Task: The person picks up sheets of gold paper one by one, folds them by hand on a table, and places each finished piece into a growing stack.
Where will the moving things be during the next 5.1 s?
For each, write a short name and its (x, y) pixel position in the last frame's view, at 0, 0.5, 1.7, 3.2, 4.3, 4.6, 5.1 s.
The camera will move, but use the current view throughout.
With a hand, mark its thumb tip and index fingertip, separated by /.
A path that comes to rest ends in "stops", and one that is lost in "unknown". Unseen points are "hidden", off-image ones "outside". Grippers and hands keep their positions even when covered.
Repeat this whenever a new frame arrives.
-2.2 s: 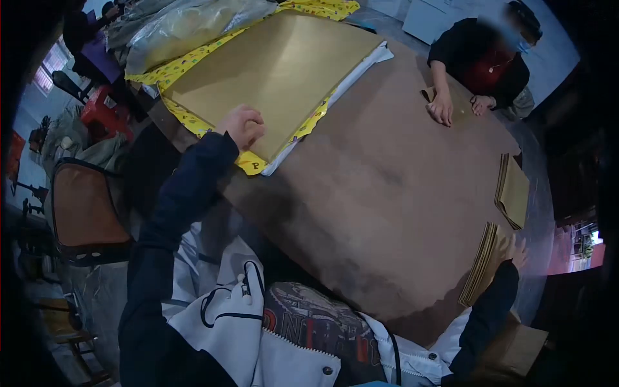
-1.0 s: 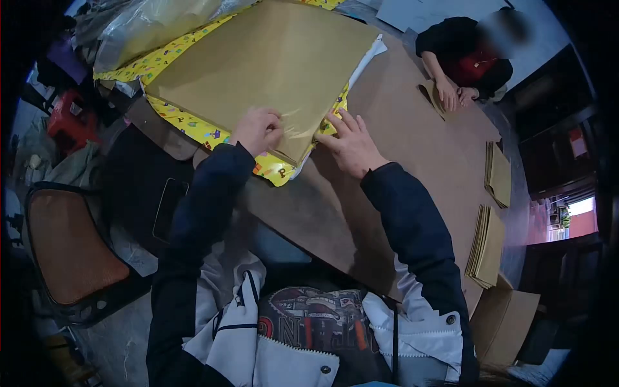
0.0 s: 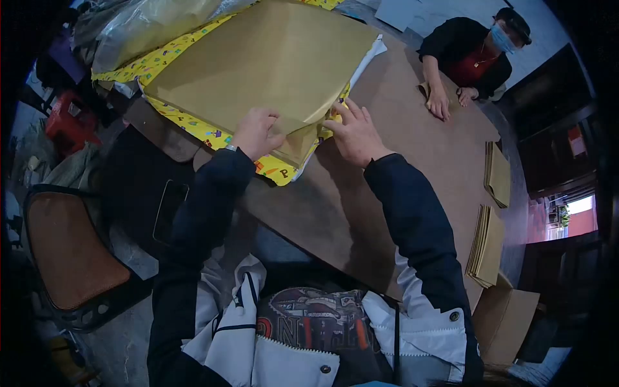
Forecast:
gold paper sheet: (268, 66) (269, 66) (277, 46) (298, 116) (415, 96) (413, 149) (395, 196)
left hand: (280, 136)/(278, 124) (288, 151)/(284, 125) (270, 105)/(282, 94) (234, 61)/(217, 63) outside (398, 7)/(396, 17) (381, 101)/(378, 107)
right hand: (337, 134)/(324, 121) (316, 133)/(303, 120) (331, 133)/(328, 112) (386, 131)/(381, 138) (585, 224)/(584, 206) (560, 194)/(553, 194) (493, 188)/(492, 194)

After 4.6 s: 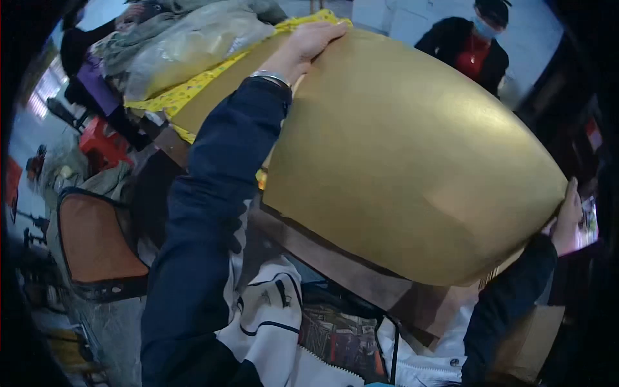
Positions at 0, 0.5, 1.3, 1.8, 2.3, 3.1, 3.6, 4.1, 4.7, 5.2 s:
gold paper sheet: (406, 160) (410, 209) (400, 211) (399, 215) (405, 217) (423, 229) (426, 230) (422, 228) (404, 216) (396, 215)
left hand: (345, 26)/(349, 35) (375, 119)/(374, 125) (365, 132)/(359, 135) (347, 177)/(342, 175) (338, 183)/(331, 174) (331, 181)/(328, 178) (335, 183)/(334, 178) (335, 184)/(336, 179) (323, 204)/(319, 184) (321, 214)/(320, 194)
right hand: (570, 181)/(564, 184) (506, 195)/(507, 202) (476, 230)/(480, 237) (480, 227)/(483, 234) (475, 242)/(487, 233) (419, 285)/(428, 275) (419, 280)/(428, 272) (418, 275)/(425, 268) (416, 272)/(420, 264) (417, 272)/(420, 263)

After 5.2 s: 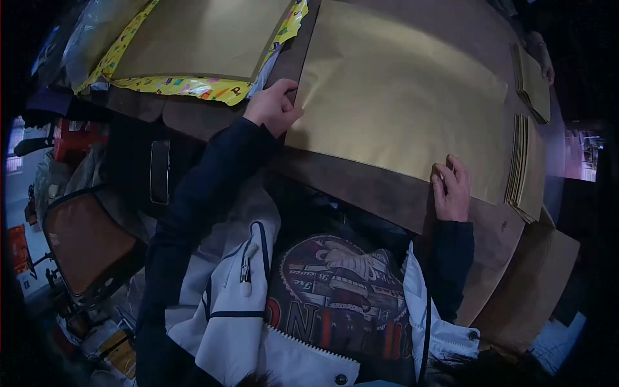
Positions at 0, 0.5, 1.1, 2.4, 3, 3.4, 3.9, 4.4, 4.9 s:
gold paper sheet: (401, 102) (398, 103) (408, 100) (445, 117) (426, 97) (421, 93) (419, 98) stops
left hand: (298, 113)/(293, 89) (298, 113)/(293, 88) (298, 111)/(301, 102) (333, 125)/(338, 111) (356, 150)/(370, 120) (359, 150)/(371, 120) (434, 66)/(432, 44) (357, 27)/(350, 8) (349, 25)/(349, 9)
right hand: (437, 177)/(439, 166) (437, 177)/(440, 167) (429, 155)/(431, 140) (427, 170)/(433, 160) (375, 91)/(387, 65) (458, 67)/(471, 60) unknown

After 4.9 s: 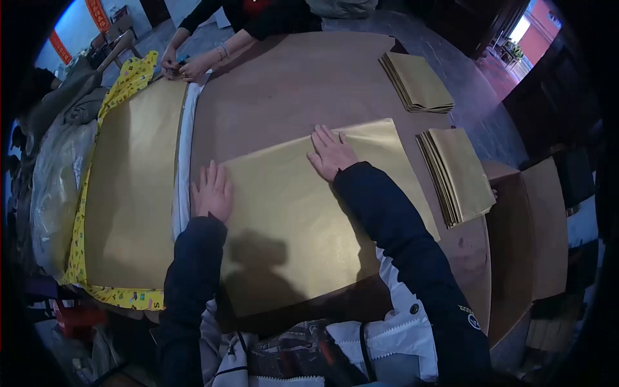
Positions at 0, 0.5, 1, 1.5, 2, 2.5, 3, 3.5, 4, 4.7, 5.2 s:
gold paper sheet: (317, 213) (313, 213) (321, 209) (317, 217) (326, 209) (317, 174) (398, 304) (347, 287) (327, 275) (339, 316) (315, 305)
left hand: (227, 184)/(220, 166) (227, 184)/(219, 165) (222, 178)/(212, 161) (232, 185)/(217, 165) (302, 142)/(291, 134) (319, 94)/(310, 87) (217, 235)/(224, 234) (286, 317)/(294, 308) (267, 315)/(273, 303) (268, 318)/(276, 300) (206, 321)/(212, 311)
right hand: (311, 155)/(316, 132) (364, 133)/(376, 117) (235, 183)/(241, 155) (331, 143)/(344, 122) (384, 140)/(397, 125) (405, 148)/(411, 134) (530, 269)/(533, 262) (431, 322)/(431, 322) (418, 284)/(438, 252) (420, 277)/(431, 252) (393, 284)/(389, 275)

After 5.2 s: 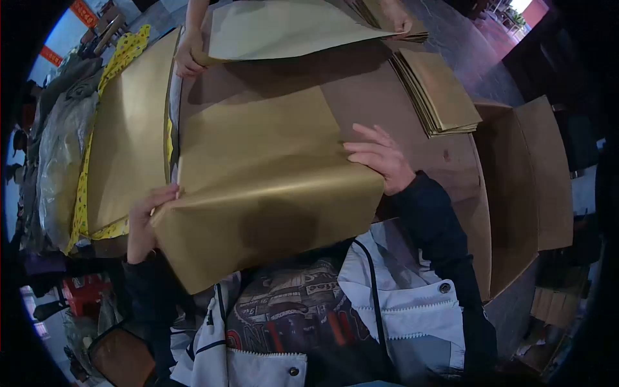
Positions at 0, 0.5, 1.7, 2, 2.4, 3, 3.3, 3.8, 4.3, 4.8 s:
gold paper sheet: (271, 184) (291, 190) (291, 150) (285, 145) stops
left hand: (170, 206)/(176, 195) (224, 239)/(220, 221) (219, 136)/(212, 140) (216, 135)/(209, 138) (214, 127)/(210, 118) (212, 124)/(208, 117) (213, 124)/(206, 118) (214, 202)/(211, 187) (217, 208)/(215, 198) (215, 196)/(213, 193)
right hand: (361, 173)/(353, 160) (380, 207)/(373, 196) (374, 152)/(382, 159) (372, 151)/(376, 146) (372, 149)/(375, 144) (369, 147)/(375, 144) (371, 149)/(373, 145) (372, 151)/(373, 145) stops

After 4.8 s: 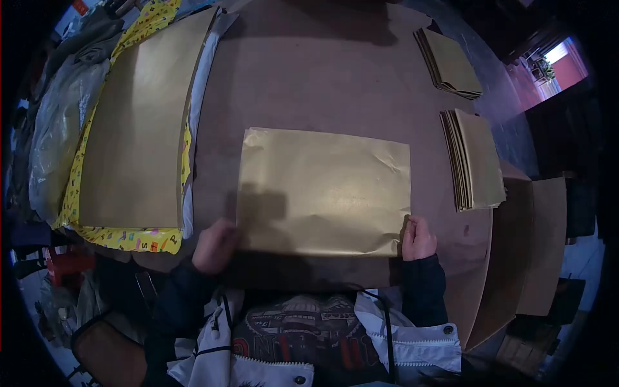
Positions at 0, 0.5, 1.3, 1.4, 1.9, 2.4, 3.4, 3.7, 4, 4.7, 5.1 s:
gold paper sheet: (325, 193) (322, 218) (317, 221) (318, 221) (329, 221) (331, 220) (322, 219) stops
left hand: (236, 235)/(233, 230) (237, 261)/(234, 258) (238, 254)/(232, 261) (237, 252)/(229, 253) (254, 181)/(255, 147) (251, 180)/(248, 156) (244, 161)/(242, 150) (245, 159)/(243, 153) (248, 159)/(245, 153) (248, 161)/(246, 150) (247, 164)/(239, 155)
right hand: (409, 223)/(411, 217) (406, 244)/(407, 237) (405, 250)/(406, 243) (405, 250)/(406, 243) (406, 250)/(408, 243) (403, 251)/(406, 245) (405, 252)/(406, 243) (405, 252)/(406, 244) (413, 247)/(419, 239) (327, 198)/(346, 166) (356, 193)/(377, 167)

